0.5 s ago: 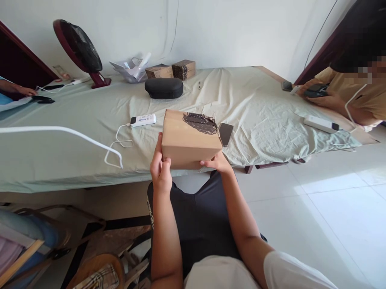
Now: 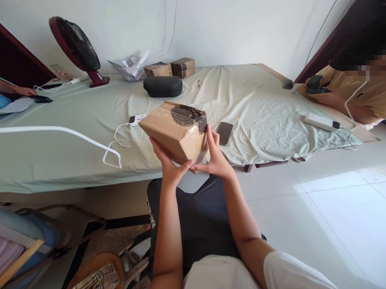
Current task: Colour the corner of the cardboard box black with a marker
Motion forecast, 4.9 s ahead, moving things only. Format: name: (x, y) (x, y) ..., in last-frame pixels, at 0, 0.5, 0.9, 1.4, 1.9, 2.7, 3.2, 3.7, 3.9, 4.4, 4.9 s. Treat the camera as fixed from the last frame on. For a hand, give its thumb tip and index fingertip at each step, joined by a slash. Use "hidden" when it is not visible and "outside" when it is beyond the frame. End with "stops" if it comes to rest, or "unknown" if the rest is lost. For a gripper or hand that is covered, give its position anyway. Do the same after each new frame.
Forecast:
cardboard box with blackened corner: (176, 132) (188, 162) (195, 147) (186, 146) (184, 146) (178, 146) (179, 146) stops
black marker: (198, 121) (198, 121) (198, 121) (198, 121) (198, 121) (198, 121) (194, 114) (192, 123) (181, 89) (173, 108) (169, 112)
left hand: (194, 160)/(153, 135) (159, 154)/(180, 152) (170, 149)/(170, 140) (168, 154)/(171, 148) (167, 151)/(169, 146) (175, 165)/(171, 156) (177, 164)/(172, 156) (178, 163)/(173, 154) (178, 163)/(174, 152) (182, 159)/(169, 145) (183, 159)/(169, 142)
right hand: (189, 168)/(206, 122) (211, 145)/(198, 147) (210, 155)/(208, 132) (201, 167)/(209, 123) (197, 168)/(206, 124) (202, 127)/(205, 122) (193, 124)/(198, 120) (201, 120)/(201, 122) (207, 110)/(211, 106) (166, 120)/(169, 119) (166, 123)/(171, 126)

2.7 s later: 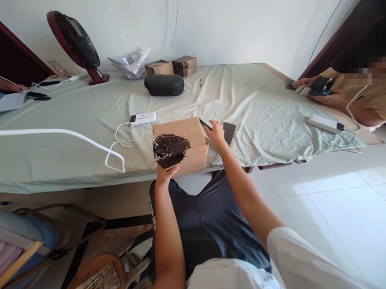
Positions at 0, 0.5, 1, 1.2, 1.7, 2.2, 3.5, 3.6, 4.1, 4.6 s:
cardboard box with blackened corner: (180, 147) (182, 147) (184, 146) (185, 146) (184, 146) (185, 145) (167, 142) (168, 143) (171, 144) (172, 144)
black marker: (205, 124) (199, 116) (205, 129) (203, 94) (169, 105) (155, 107) (202, 121) (201, 121) (195, 114) (194, 113)
left hand: (177, 166)/(173, 157) (179, 166)/(174, 157) (181, 165)/(175, 155) (181, 164)/(176, 153) (186, 161)/(171, 146) (187, 160)/(172, 143) (170, 162)/(160, 152) (170, 162)/(160, 153) (173, 162)/(163, 154) (174, 161)/(164, 151)
right hand: (205, 128)/(208, 122) (196, 124)/(200, 121) (204, 121)/(204, 122) (212, 110)/(216, 106) (171, 121)/(174, 121) (171, 124)/(175, 128) (209, 128)/(207, 126) (208, 127)/(206, 125) (194, 118)/(199, 116) (191, 119)/(195, 116)

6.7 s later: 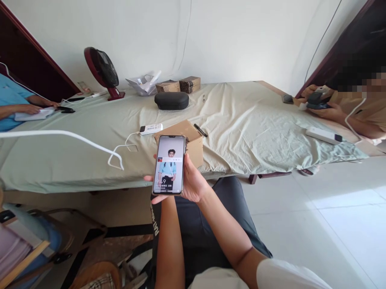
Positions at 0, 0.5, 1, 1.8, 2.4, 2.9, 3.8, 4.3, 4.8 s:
cardboard box with blackened corner: hidden hidden (174, 148) (177, 147) (174, 126) (186, 126) (189, 121) (186, 132) (192, 134)
smartphone: (169, 165) (168, 168) (210, 146) (227, 142) (225, 135) stops
right hand: (182, 147)/(154, 157) (179, 152)/(152, 162) (225, 138)/(195, 139) (226, 142)/(228, 139) (203, 147)/(208, 116) (205, 144)/(217, 109) (214, 125)/(209, 117) (211, 134)/(212, 116) (212, 133)/(211, 120)

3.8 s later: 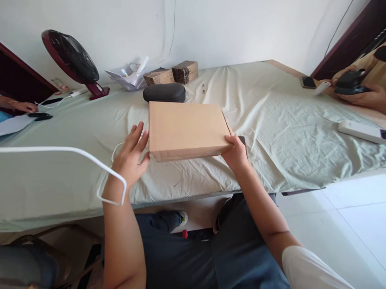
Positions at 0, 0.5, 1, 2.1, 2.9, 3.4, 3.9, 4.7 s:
cardboard box with blackened corner: (189, 131) (186, 148) (194, 150) (197, 133) (202, 151) (192, 135) (185, 136) (202, 125)
left hand: (159, 159)/(150, 135) (158, 152)/(155, 130) (168, 158)/(155, 127) (172, 174)/(152, 124) (185, 168)/(187, 144) (186, 154)/(175, 129) (187, 150)/(154, 130) (188, 157)/(153, 126)
right hand: (225, 137)/(216, 122) (222, 154)/(221, 122) (223, 150)/(219, 126) (228, 161)/(242, 114) (235, 138)/(217, 129) (209, 166)/(211, 128) (190, 182)/(193, 143) (207, 163)/(233, 116)

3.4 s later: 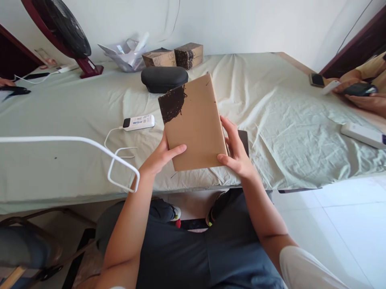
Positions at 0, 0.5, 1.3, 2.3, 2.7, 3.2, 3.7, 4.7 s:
cardboard box with blackened corner: (195, 124) (187, 125) (207, 114) (200, 136) (194, 138) (177, 129) stops
black marker: hidden hidden hidden hidden hidden (209, 131) (212, 128) (221, 143)
left hand: (187, 145)/(175, 116) (188, 141)/(152, 116) (189, 148)/(151, 111) (183, 153)/(176, 137) (179, 154)/(157, 113) (181, 150)/(145, 107) (186, 152)/(152, 111) (186, 151)/(153, 111)
right hand: (212, 159)/(217, 118) (189, 175)/(196, 132) (209, 156)/(242, 106) (211, 158)/(220, 115) (213, 145)/(208, 124) (206, 133)/(209, 126) (213, 132)/(208, 125) (215, 140)/(212, 137)

